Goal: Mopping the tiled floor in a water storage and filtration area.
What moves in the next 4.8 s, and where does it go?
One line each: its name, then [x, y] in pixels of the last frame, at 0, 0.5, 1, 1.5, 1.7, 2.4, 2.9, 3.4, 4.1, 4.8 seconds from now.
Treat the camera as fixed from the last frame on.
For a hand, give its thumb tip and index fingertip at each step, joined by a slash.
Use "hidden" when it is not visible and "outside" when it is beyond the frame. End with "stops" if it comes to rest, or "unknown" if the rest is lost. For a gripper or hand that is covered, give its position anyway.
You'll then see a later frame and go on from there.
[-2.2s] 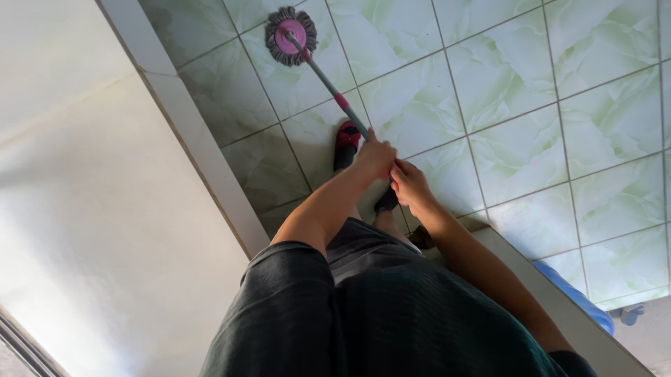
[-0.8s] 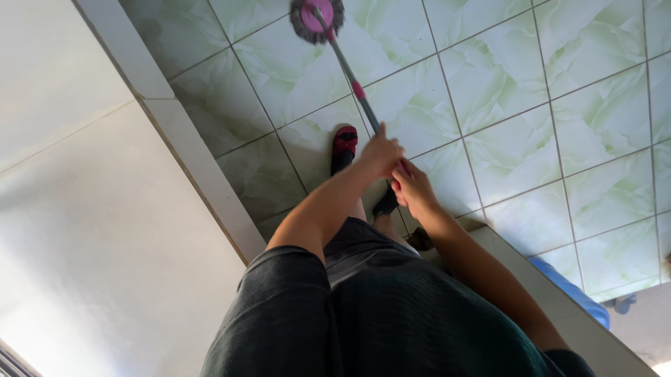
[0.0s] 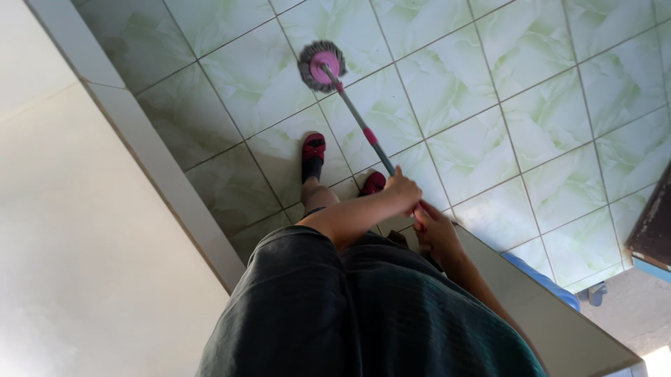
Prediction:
pink spin mop with grey handle: [365, 129] [367, 118] [323, 18] [359, 57] [389, 106] [413, 96] outside [444, 38] [476, 56] outside
left hand: [403, 210]/[408, 197] [389, 197]/[399, 182] [357, 102]/[363, 91] [396, 142]/[400, 134] [425, 188]/[427, 179] [435, 176]/[439, 162] [407, 76]/[413, 64] [468, 127]/[471, 114] [493, 136]/[497, 124] [468, 23]/[469, 14]
right hand: [418, 207]/[412, 200] [401, 196]/[399, 186] [356, 92]/[357, 83] [405, 131]/[402, 127] [438, 188]/[435, 181] [448, 176]/[446, 163] [424, 51]/[419, 42] [492, 115]/[483, 107] [519, 131]/[508, 120] outside

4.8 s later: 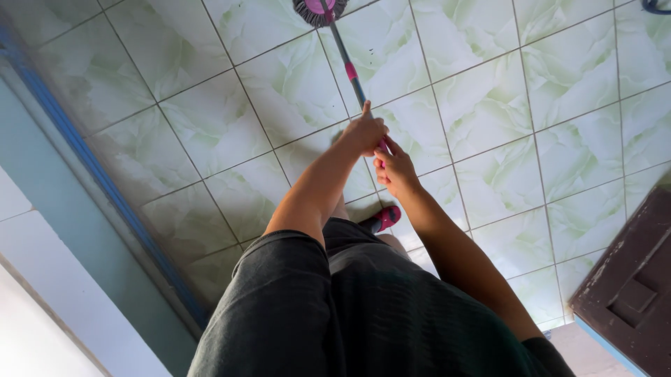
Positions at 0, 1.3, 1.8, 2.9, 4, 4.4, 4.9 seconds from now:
pink spin mop with grey handle: [348, 66] [429, 107] [417, 25] [505, 128] [574, 124] [586, 131] [593, 27]
left hand: [377, 145]/[382, 134] [441, 184]/[446, 173] [438, 113]/[440, 105] [513, 202]/[519, 186] [616, 208]/[611, 191] [628, 214]/[623, 198] [624, 104]/[620, 89]
right hand: [375, 149]/[379, 133] [454, 193]/[453, 174] [449, 114]/[448, 98] [535, 210]/[529, 191] [637, 208]/[621, 190] [634, 209]/[624, 195] [657, 97]/[644, 88]

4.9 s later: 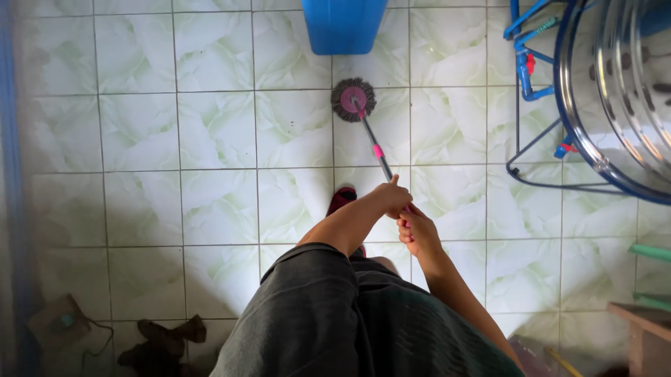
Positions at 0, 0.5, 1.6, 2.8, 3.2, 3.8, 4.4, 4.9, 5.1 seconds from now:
pink spin mop with grey handle: [375, 146] [397, 180] [336, 229] [191, 149] [132, 132] [30, 114] [119, 164] [154, 158] [148, 157]
left hand: [400, 216]/[404, 205] [439, 242]/[438, 228] [404, 251]/[393, 237] [263, 167]/[258, 155] [209, 146]/[207, 139] [118, 129]/[118, 121] [198, 163]/[194, 153] [228, 159]/[222, 147] [224, 163]/[218, 152]
right hand: [402, 212]/[399, 204] [448, 247]/[440, 233] [406, 252]/[393, 246] [249, 168]/[245, 156] [188, 145]/[190, 135] [70, 127]/[73, 118] [168, 161]/[169, 156] [209, 158]/[210, 155] [200, 165]/[200, 160]

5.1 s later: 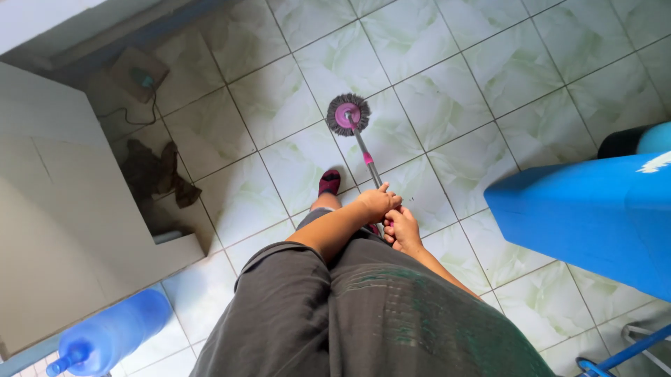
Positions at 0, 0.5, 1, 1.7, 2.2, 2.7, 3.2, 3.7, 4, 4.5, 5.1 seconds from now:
pink spin mop with grey handle: [366, 154] [341, 72] outside [326, 127] [315, 123] [262, 38] [237, 46] [269, 145] [261, 150] [199, 75] [171, 118]
left hand: [387, 214]/[394, 203] [367, 137]/[370, 128] [323, 52]/[331, 42] [366, 192]/[371, 182] [352, 189]/[359, 174] [299, 102]/[306, 88] [274, 107]/[280, 99] [321, 200]/[324, 190] [313, 203]/[315, 190] [248, 126]/[253, 115] [219, 167]/[223, 157]
right hand: [387, 214]/[389, 207] [361, 129]/[365, 123] [318, 29]/[325, 26] [367, 190]/[367, 181] [351, 179]/[351, 175] [290, 86]/[298, 82] [260, 94]/[268, 89] [314, 197]/[315, 190] [303, 200]/[305, 195] [230, 117]/[237, 112] [205, 165]/[213, 158]

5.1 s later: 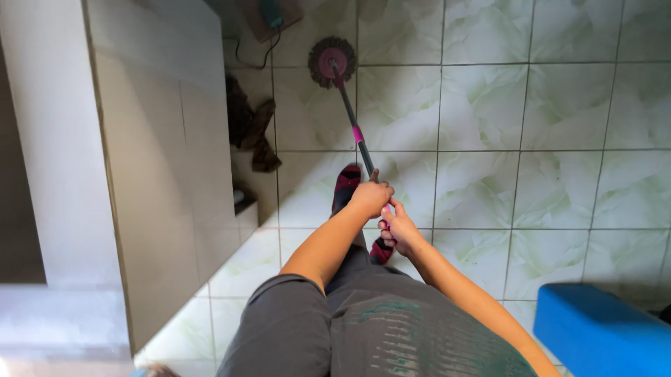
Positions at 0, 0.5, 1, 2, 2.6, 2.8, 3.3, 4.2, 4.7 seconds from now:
pink spin mop with grey handle: [355, 129] [341, 247] [287, 238] [248, 180] [329, 249] [349, 284] [279, 248] [336, 262] [353, 260]
left hand: [380, 203]/[387, 193] [408, 304]/[405, 289] [345, 284]/[345, 270] [302, 229]/[305, 218] [374, 316]/[377, 305] [390, 360]/[394, 349] [336, 293]/[334, 275] [394, 332]/[395, 314] [388, 320]/[394, 306]
right hand: [383, 210]/[385, 198] [408, 315]/[403, 300] [338, 295]/[335, 280] [288, 238]/[289, 226] [372, 332]/[370, 319] [398, 366]/[394, 348] [327, 303]/[325, 287] [395, 344]/[390, 325] [388, 341]/[384, 328]

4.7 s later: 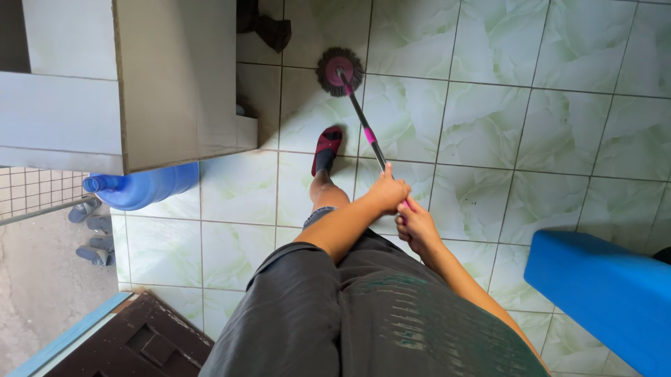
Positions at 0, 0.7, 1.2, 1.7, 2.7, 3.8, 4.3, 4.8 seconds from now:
pink spin mop with grey handle: [367, 130] outside [359, 92] [358, 137] outside [397, 97] [424, 2] [429, 4]
left hand: [396, 203]/[403, 191] [357, 65]/[364, 56] [375, 182]/[382, 166] [368, 215]/[377, 207] [355, 77]/[360, 71] [390, 183]/[399, 173] [414, 98]/[420, 89] [414, 101]/[421, 96]
right hand: [400, 206]/[396, 196] [357, 44]/[357, 37] [378, 178]/[381, 167] [367, 218]/[369, 206] [342, 71]/[357, 58] [391, 179]/[394, 167] [415, 83]/[419, 73] [416, 87]/[420, 82]

